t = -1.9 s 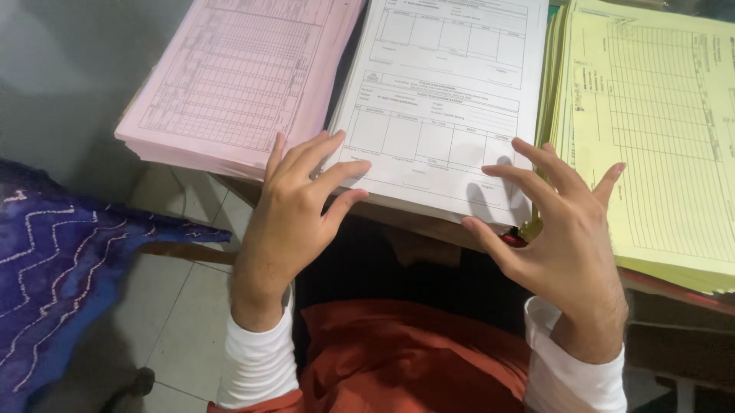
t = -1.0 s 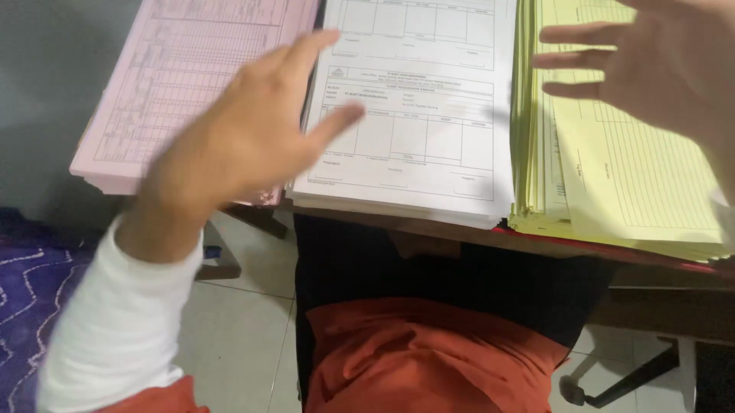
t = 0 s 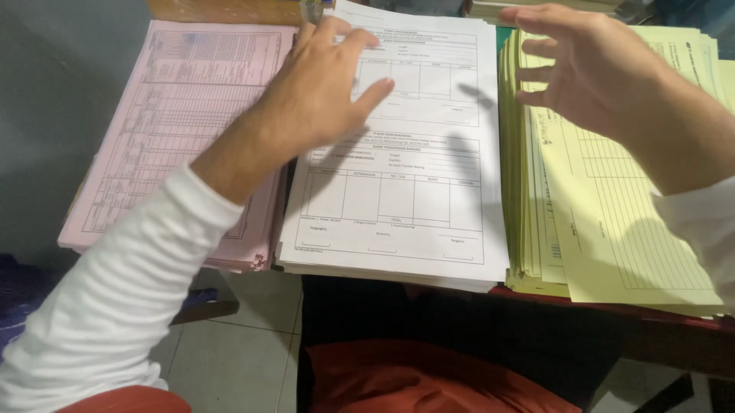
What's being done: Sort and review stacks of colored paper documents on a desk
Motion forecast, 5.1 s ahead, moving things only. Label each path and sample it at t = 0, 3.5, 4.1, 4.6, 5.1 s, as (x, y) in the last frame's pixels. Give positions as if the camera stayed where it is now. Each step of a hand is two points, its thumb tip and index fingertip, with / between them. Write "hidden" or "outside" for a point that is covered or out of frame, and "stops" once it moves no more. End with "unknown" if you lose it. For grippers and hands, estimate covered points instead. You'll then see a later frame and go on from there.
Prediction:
yellow four-panel form sheet: hidden outside (699, 164) (666, 160) (698, 155)
left hand: (391, 86)/(376, 43) (675, 324)/outside (629, 289)/(644, 298) (621, 307)/(629, 314) (588, 272)/(615, 277)
right hand: (513, 20)/(496, 8) outside outside outside outside

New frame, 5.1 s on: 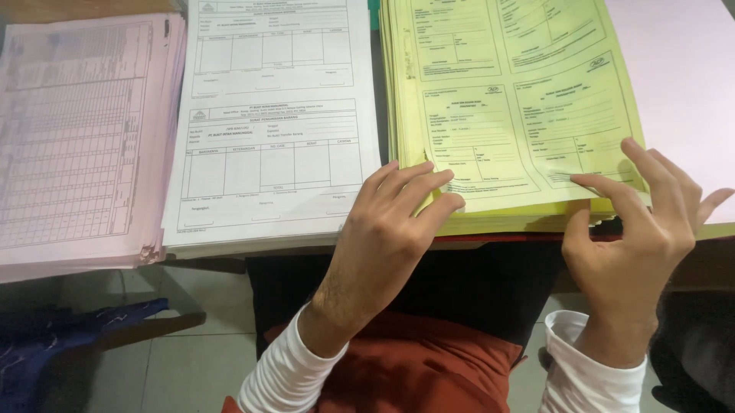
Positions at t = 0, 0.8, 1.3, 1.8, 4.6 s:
yellow four-panel form sheet: (511, 75) (501, 86) (500, 74) (509, 71) (481, 101)
pink checklist form sheet: (683, 92) (683, 92) (683, 92) (683, 92) (641, 72)
left hand: (437, 204)/(452, 202) (408, 151)/(387, 115) unknown
right hand: (587, 201)/(575, 184) (554, 222)/(592, 168) (564, 214)/(597, 166) (573, 186)/(603, 157) outside

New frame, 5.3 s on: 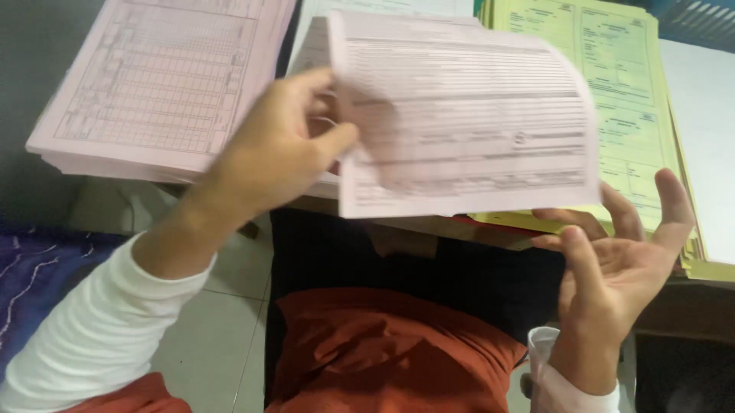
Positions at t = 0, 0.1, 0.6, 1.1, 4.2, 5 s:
pink checklist form sheet: (459, 109) (344, 89) (162, 87) (153, 73) (175, 58) (175, 58)
white three-section form sheet: (703, 143) (703, 143) hidden hidden (701, 131) (417, 67)
left hand: (353, 131)/(369, 103) (243, 123)/(236, 70) (29, 134)/(36, 78) outside (614, 254)/(679, 271) (309, 162)/(339, 140)
right hand: (559, 224)/(655, 175) (457, 228)/(534, 167) (215, 194)/(182, 175) (173, 152)/(174, 156) outside (485, 185)/(480, 183)

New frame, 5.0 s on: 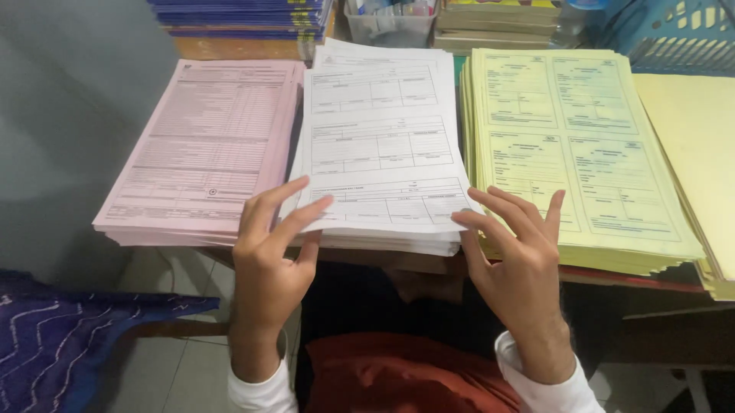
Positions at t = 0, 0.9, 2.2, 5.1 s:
white three-section form sheet: (379, 143) (354, 166) (369, 150) (392, 110)
yellow table form sheet with emblem: (695, 155) (695, 155) (695, 155) (721, 114)
left hand: (309, 221)/(330, 201) (328, 243)/(294, 191) (392, 70)/(387, 42) (563, 311)/(590, 254)
right hand: (465, 225)/(457, 225) (411, 255)/(419, 234) (411, 245)/(420, 226) outside

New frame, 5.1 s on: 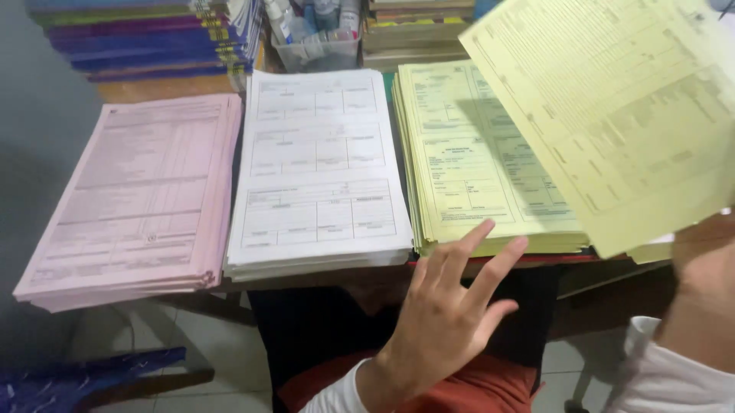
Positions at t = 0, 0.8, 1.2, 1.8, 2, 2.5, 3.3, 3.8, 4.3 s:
yellow table form sheet with emblem: (614, 109) (527, 136) (508, 142) (514, 131) (514, 129) (505, 130) (532, 126) (536, 134) (554, 145)
left hand: (515, 305)/(523, 250) (493, 249)/(479, 234) (457, 152)/(450, 119) (452, 82)/(432, 62) (443, 80)/(436, 53) (438, 89)/(437, 65) (492, 175)/(497, 119) (484, 243)/(504, 165) (489, 224)/(505, 168)
right hand: outside/(712, 148) (563, 250)/(605, 214) (547, 233)/(565, 222) (565, 228)/(574, 220) (579, 227)/(578, 222) (559, 226)/(571, 216) (526, 220)/(543, 223) (506, 225)/(521, 202) (546, 231)/(548, 215)

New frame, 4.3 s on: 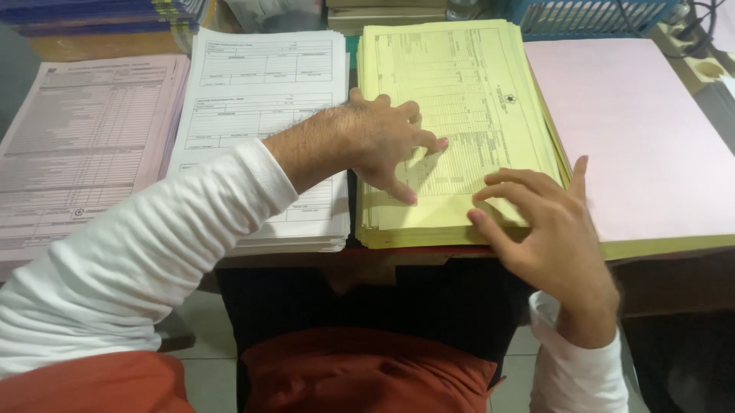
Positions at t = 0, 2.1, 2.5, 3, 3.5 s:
yellow table form sheet with emblem: (450, 120) (337, 137) stops
pink sectioned form sheet: (626, 132) (539, 116) (375, 202) (52, 222) outside
left hand: (417, 208)/(446, 144) (437, 212)/(433, 129) (290, 229)/(253, 163) outside outside
right hand: (474, 218)/(482, 200) (661, 215)/(627, 151) (452, 292)/(512, 218) (141, 300)/(69, 305) (11, 343)/(10, 297)

